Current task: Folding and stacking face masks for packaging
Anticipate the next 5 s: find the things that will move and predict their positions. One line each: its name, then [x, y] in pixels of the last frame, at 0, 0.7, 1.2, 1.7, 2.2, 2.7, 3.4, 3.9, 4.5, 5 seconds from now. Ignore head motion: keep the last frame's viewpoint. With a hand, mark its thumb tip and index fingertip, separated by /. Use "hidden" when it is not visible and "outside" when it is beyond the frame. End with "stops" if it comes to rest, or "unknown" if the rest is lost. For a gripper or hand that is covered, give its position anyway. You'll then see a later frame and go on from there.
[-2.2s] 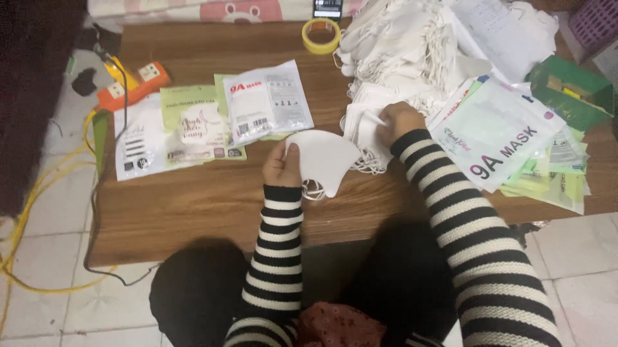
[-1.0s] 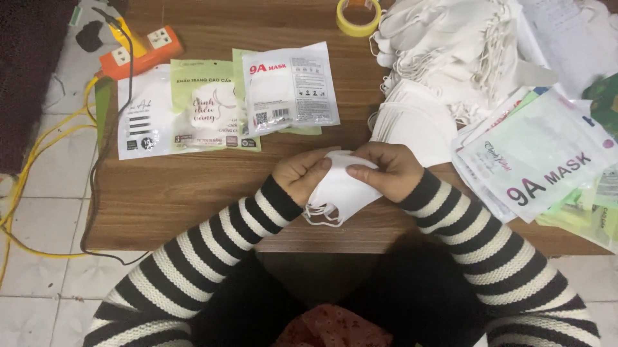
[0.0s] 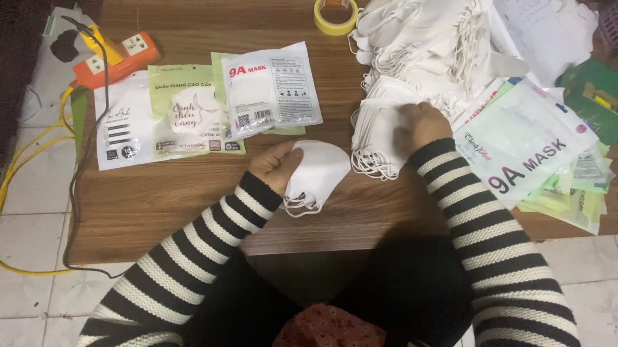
white folded face mask: [388, 133] [308, 193] [311, 196] [311, 186] [311, 188] [313, 188] [314, 189] [295, 177] hidden hidden
white folded face mask: hidden [383, 139] [383, 139] [383, 139] [383, 139] [383, 139] [379, 147] [320, 219] [303, 202] [306, 204]
left hand: [296, 151]/[302, 145] [310, 158]/[314, 147] [314, 162]/[318, 151] [305, 157]/[310, 146] [305, 157]/[310, 148] [303, 157]/[308, 148] [302, 157]/[308, 147] [292, 147]/[297, 138] [305, 159]/[309, 149] [308, 157]/[315, 153]
right hand: [401, 131]/[403, 111] [339, 167]/[341, 163] [338, 167]/[341, 167] [395, 133]/[400, 114] [395, 137]/[404, 116] [392, 135]/[401, 117] [388, 133]/[393, 124] [358, 170]/[350, 139] [326, 166]/[328, 164] [332, 167]/[335, 164]

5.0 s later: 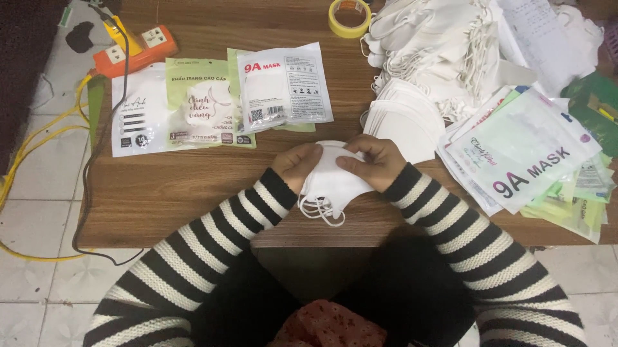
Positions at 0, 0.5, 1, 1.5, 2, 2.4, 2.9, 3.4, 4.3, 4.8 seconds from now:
bunch of white face masks: [331, 173] [336, 176] [337, 171] [336, 170] [329, 166] [320, 157] [329, 169] [329, 169] [319, 163] [316, 158]
white folded face mask: [337, 179] [341, 182] [341, 176] [338, 175] [328, 171] [316, 164] hidden hidden hidden hidden
white folded face mask: [405, 131] [405, 131] [405, 131] [405, 131] [388, 140] [351, 191] [336, 176] [335, 178] [327, 173] [326, 166]
white folded face mask: hidden hidden hidden hidden hidden [402, 126] [402, 126] [402, 126] [383, 138] [367, 188]
left hand: [319, 151]/[324, 148] [325, 162]/[330, 141] [319, 160]/[330, 154] [319, 161]/[328, 153] [319, 159]/[324, 146] [322, 145]/[324, 142] [320, 156]/[320, 150] [319, 156]/[321, 152] [311, 147]/[313, 145] [308, 142]/[311, 141]
right hand: [341, 162]/[344, 160] [339, 163]/[342, 161] [365, 135]/[366, 128] [395, 139]/[408, 113] [397, 128]/[404, 118] [356, 173]/[357, 163] [355, 140]/[356, 132] [391, 137]/[400, 115] [388, 126]/[393, 95] [359, 162]/[358, 153]

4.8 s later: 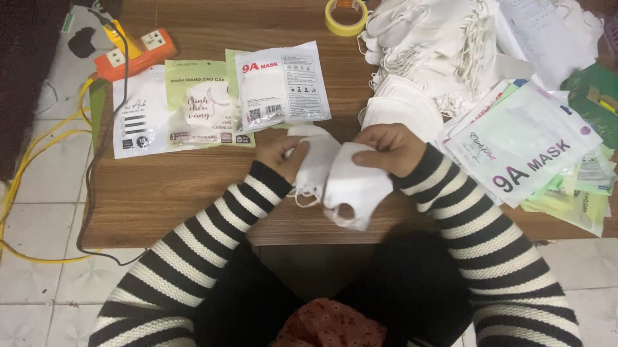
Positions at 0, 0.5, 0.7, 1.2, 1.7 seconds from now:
bunch of white face masks: [313, 157] [328, 172] stops
white folded face mask: [356, 183] [338, 180] [337, 182] [338, 184] [333, 180]
left hand: [305, 141]/[308, 141] [318, 154]/[325, 152] [320, 154]/[325, 152] stops
right hand: [356, 160]/[355, 151] [339, 160]/[341, 154] [337, 163]/[339, 157] [335, 166]/[336, 159] [385, 125]/[387, 111]

